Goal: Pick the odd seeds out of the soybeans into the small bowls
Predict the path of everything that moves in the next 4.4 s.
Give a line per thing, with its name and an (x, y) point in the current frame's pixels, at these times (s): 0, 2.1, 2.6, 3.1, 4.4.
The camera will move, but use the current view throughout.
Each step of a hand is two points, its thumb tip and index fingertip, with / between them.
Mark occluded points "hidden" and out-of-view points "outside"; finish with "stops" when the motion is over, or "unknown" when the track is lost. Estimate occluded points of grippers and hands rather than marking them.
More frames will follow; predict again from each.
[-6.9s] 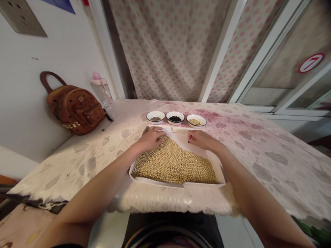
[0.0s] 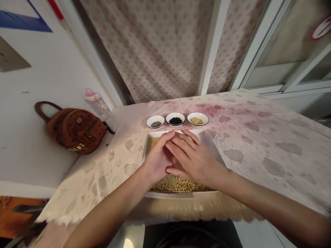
right hand: (167, 168)/(164, 145) (163, 177)/(152, 163) (177, 179)/(167, 163) (182, 189)/(168, 165) (199, 134)/(196, 133)

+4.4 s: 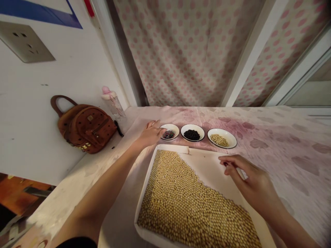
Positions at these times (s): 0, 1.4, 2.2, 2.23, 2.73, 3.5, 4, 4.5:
left hand: (165, 130)/(165, 132) (155, 140)/(157, 137) (153, 143)/(156, 144) (153, 143)/(156, 144) (154, 144)/(157, 145) (155, 145)/(158, 144) (155, 145)/(158, 145) (156, 150)/(159, 148)
right hand: (227, 165)/(221, 161) (210, 174)/(209, 175) (203, 174)/(202, 174) (203, 175)/(202, 175) (203, 174)/(202, 178) (240, 143)/(238, 138) (237, 144)/(237, 138) (238, 147)/(242, 160)

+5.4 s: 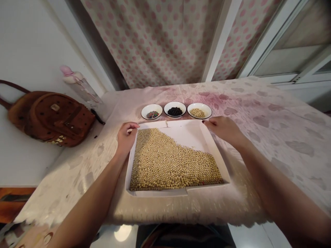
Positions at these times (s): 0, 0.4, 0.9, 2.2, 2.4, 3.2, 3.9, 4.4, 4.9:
right hand: (205, 123)/(214, 130) (198, 145)/(201, 147) (198, 143)/(199, 143) (210, 113)/(210, 111) (194, 127)/(194, 127) (187, 141)/(187, 142) (205, 115)/(203, 114) (200, 124)/(198, 122) (189, 145)/(189, 145)

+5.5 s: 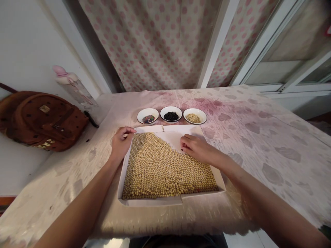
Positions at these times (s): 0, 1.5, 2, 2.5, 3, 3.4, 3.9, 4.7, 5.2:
right hand: (185, 147)/(184, 150) (189, 152)/(189, 152) (189, 148)/(189, 151) (198, 125)/(195, 125) (196, 129)/(193, 128) (187, 154)/(188, 154) (187, 150)/(186, 151) (191, 135)/(189, 137) (206, 119)/(205, 118)

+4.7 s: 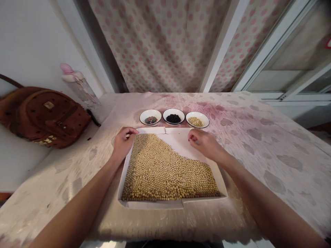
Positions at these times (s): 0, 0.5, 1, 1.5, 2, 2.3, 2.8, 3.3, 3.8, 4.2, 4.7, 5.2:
right hand: (193, 139)/(191, 140) (209, 123)/(207, 122) (188, 155)/(190, 156) (189, 152)/(189, 154) (188, 146)/(188, 149) (202, 128)/(200, 127) (197, 132)/(195, 130) (192, 159)/(190, 157) (192, 156)/(191, 156) (191, 154)/(190, 155) (191, 156)/(192, 156) (191, 153)/(191, 154)

